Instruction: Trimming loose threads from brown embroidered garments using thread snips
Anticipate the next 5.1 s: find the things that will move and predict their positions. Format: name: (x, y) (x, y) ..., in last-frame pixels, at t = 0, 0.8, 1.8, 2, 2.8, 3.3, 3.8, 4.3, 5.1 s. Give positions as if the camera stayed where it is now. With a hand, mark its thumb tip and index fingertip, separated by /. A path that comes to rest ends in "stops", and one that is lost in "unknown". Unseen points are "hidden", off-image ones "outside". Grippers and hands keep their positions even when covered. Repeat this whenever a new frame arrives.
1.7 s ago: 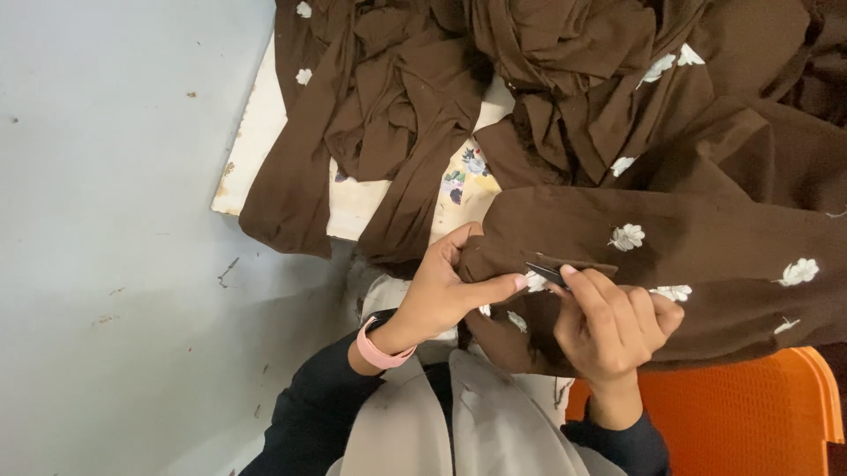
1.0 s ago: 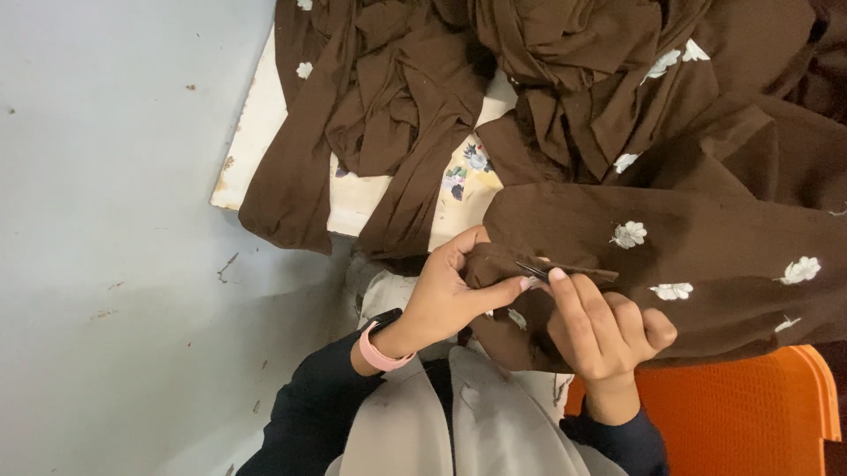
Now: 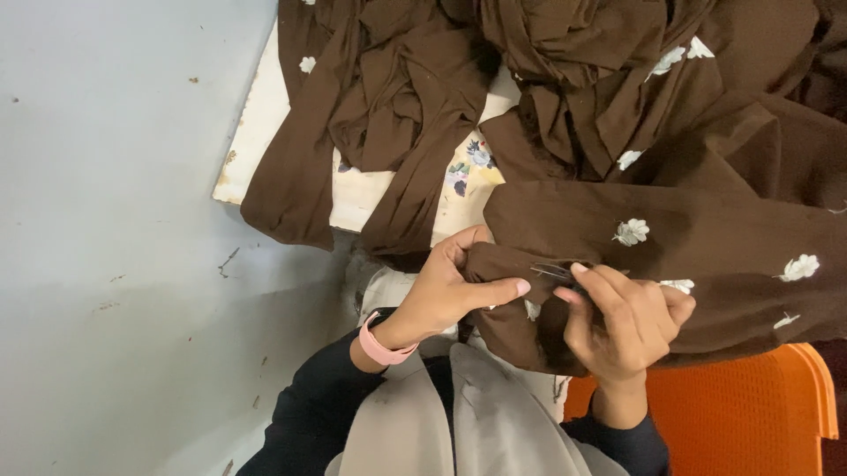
teal thread snips: (561, 276) (546, 281) (719, 143) (593, 298) (570, 288) (723, 257) hidden hidden (652, 135)
brown embroidered garment: (688, 245) (684, 243) (693, 238) (693, 236) (694, 234) (626, 178) (781, 153) (638, 177) (570, 191)
left hand: (526, 283)/(488, 275) (524, 290)/(493, 288) (534, 313)/(554, 285) (547, 298)/(567, 238) (548, 301)/(564, 220) (98, 14)/outside outside (404, 225)/(394, 166) (388, 286)/(372, 244)
right hand: (560, 284)/(574, 270) (560, 286)/(562, 275) (706, 150)/(727, 126) (585, 300)/(612, 275) (594, 289)/(594, 283) (726, 262)/(724, 217) unknown

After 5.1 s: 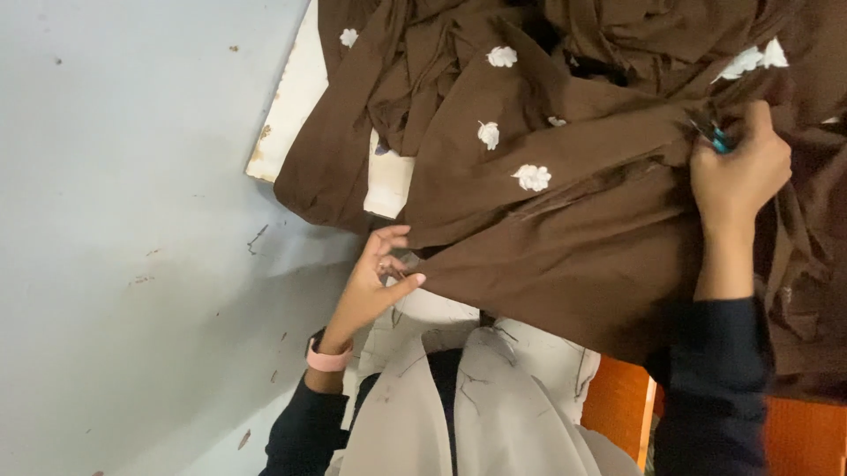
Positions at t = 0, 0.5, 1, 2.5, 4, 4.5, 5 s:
teal thread snips: (715, 136) (683, 213) (592, 262) (660, 231) (808, 238) (529, 292) (620, 291)
brown embroidered garment: (622, 192) (630, 204) (626, 208) (637, 205) (630, 159) (625, 157) (610, 157)
left hand: (422, 278)/(407, 233) (491, 267)/(454, 243) (485, 275)/(440, 240) (478, 283)/(469, 267) (367, 85)/(352, 91) (383, 79)/(369, 81) (281, 8)/outside
right hand: (716, 140)/(731, 131) (654, 208)/(695, 178) (570, 265)/(588, 246) (635, 210)/(637, 213) (739, 213)/(752, 208) (550, 292)/(538, 276) (606, 295)/(592, 265)

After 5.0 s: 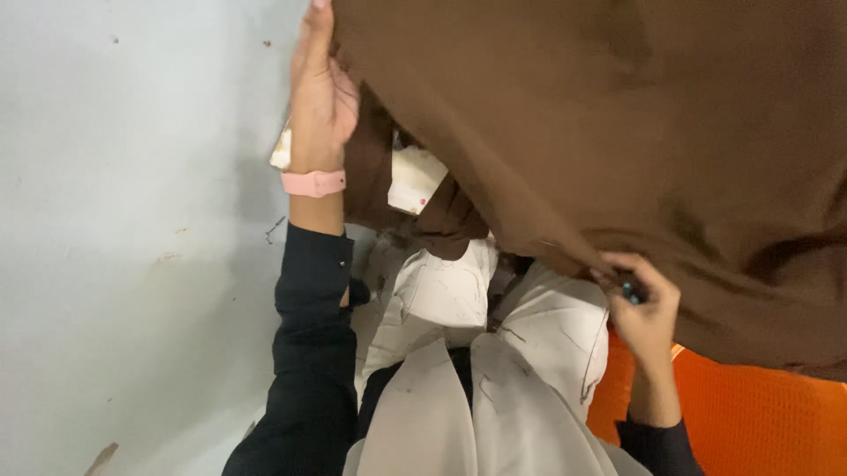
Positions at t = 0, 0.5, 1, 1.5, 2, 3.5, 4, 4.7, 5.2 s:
teal thread snips: (629, 287) (589, 298) (490, 240) (465, 216) (471, 218) (584, 296) (575, 328) (619, 267) (618, 301)
brown embroidered garment: (622, 152) (608, 167) (596, 164) (581, 160) (599, 153) (629, 190) (638, 191) (659, 184) (675, 187)
left hand: (320, 3)/outside (420, 179)/(418, 193) (423, 186)/(426, 189) (429, 200)/(443, 198) (442, 206)/(447, 199) (505, 285)/(502, 288) (478, 243)/(473, 241) (581, 299)/(574, 280) (597, 289)/(597, 279)
right hand: (614, 291)/(601, 261) (560, 301)/(571, 275) (469, 243)/(478, 220) (447, 217)/(456, 205) (453, 216)/(462, 207) (542, 280)/(550, 264) (559, 309)/(578, 279) (579, 251)/(583, 251) (591, 270)/(593, 264)

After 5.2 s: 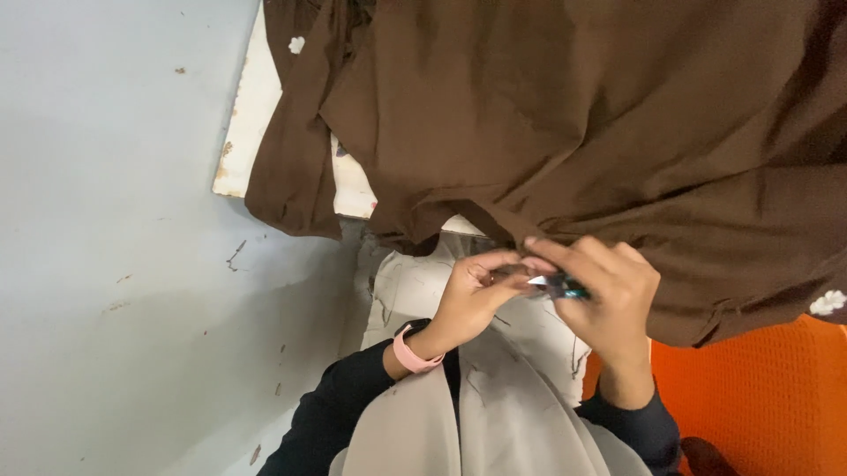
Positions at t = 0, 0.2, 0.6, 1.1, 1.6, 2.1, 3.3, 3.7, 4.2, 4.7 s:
teal thread snips: (561, 284) (617, 304) (580, 269) (589, 280) (589, 288) (590, 288) (544, 246) (538, 254) (529, 265) (521, 258)
brown embroidered garment: (602, 159) (609, 157) (611, 147) (611, 142) (611, 148) (617, 148) (611, 114) (593, 117) (590, 125) (587, 128)
left hand: (544, 273)/(544, 262) (533, 261)/(534, 267) (521, 256)/(530, 240) (550, 245)/(559, 252) (550, 243)/(555, 239) (546, 248)/(549, 239) (344, 46)/(331, 37) (482, 252)/(493, 208) (504, 256)/(498, 200) (498, 259)/(511, 217)
right hand: (532, 256)/(531, 250) (569, 278)/(564, 280) (557, 262)/(587, 249) (571, 274)/(594, 267) (569, 279)/(587, 274) (572, 279)/(588, 278) (577, 228)/(535, 210) (543, 244)/(521, 226) (510, 266)/(526, 253) (507, 256)/(526, 242)

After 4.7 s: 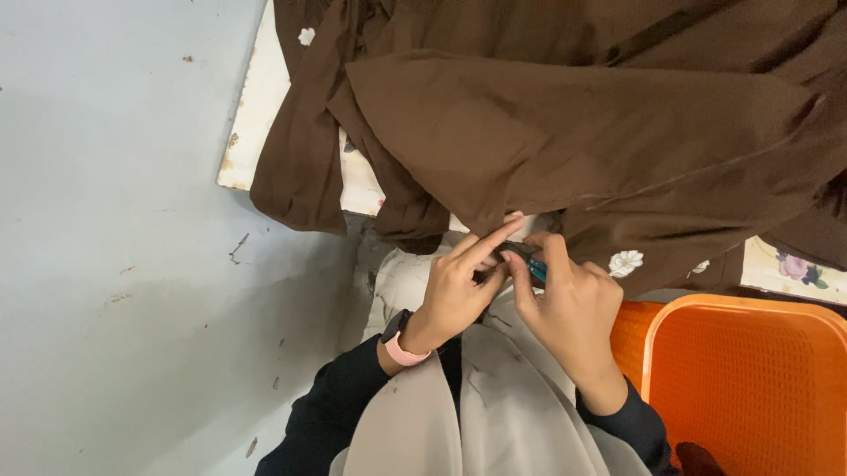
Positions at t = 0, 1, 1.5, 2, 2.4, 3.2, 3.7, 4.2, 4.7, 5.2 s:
teal thread snips: (529, 263) (547, 258) (547, 243) (534, 256) (494, 276) (506, 284) (507, 292) (505, 296) (586, 312) (592, 303)
brown embroidered garment: (602, 135) (603, 135) (595, 134) (582, 138) (576, 140) (577, 145) (578, 146) (578, 147) (583, 149) (585, 154)
left hand: (506, 263)/(521, 222) (517, 314)/(514, 211) (464, 238)/(459, 221) (450, 257)/(438, 233) (450, 260)/(436, 237) (459, 264)/(448, 255) (470, 277)/(452, 238) (473, 278)/(453, 236) (516, 297)/(494, 257) (494, 304)/(484, 261)
right hand: (515, 260)/(535, 248) (516, 261)/(534, 243) (522, 241)/(546, 219) (514, 258)/(534, 234) (471, 278)/(484, 263) (488, 278)/(497, 266) (485, 286)/(496, 274) (488, 285)/(495, 278) (600, 285)/(600, 275) (570, 293)/(591, 275)

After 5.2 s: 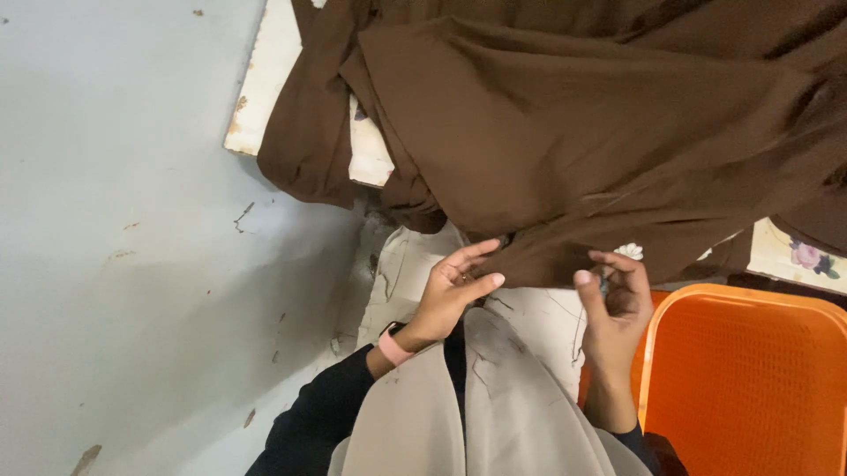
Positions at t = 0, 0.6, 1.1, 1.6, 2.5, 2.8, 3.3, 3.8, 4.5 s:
teal thread snips: (603, 282) (517, 291) (510, 293) (536, 299) (514, 294) (517, 294) (570, 310) (574, 301) (567, 257)
brown embroidered garment: (605, 128) (591, 127) (588, 127) (583, 128) (587, 126) (590, 126) (598, 126) (623, 126) (620, 126)
left hand: (503, 280)/(494, 237) (472, 282)/(452, 240) (474, 283)/(452, 250) (477, 280)/(443, 249) (475, 272)/(467, 245) (482, 276)/(476, 252) (495, 247)/(471, 267) (502, 263)/(480, 271) (485, 260)/(463, 262)
right hand: (581, 271)/(604, 254) (502, 291)/(513, 282) (499, 289)/(505, 284) (519, 297)/(524, 288) (502, 289)/(514, 289) (500, 290)/(509, 281) (543, 302)/(548, 290) (562, 264)/(554, 261) (576, 243)/(578, 243)

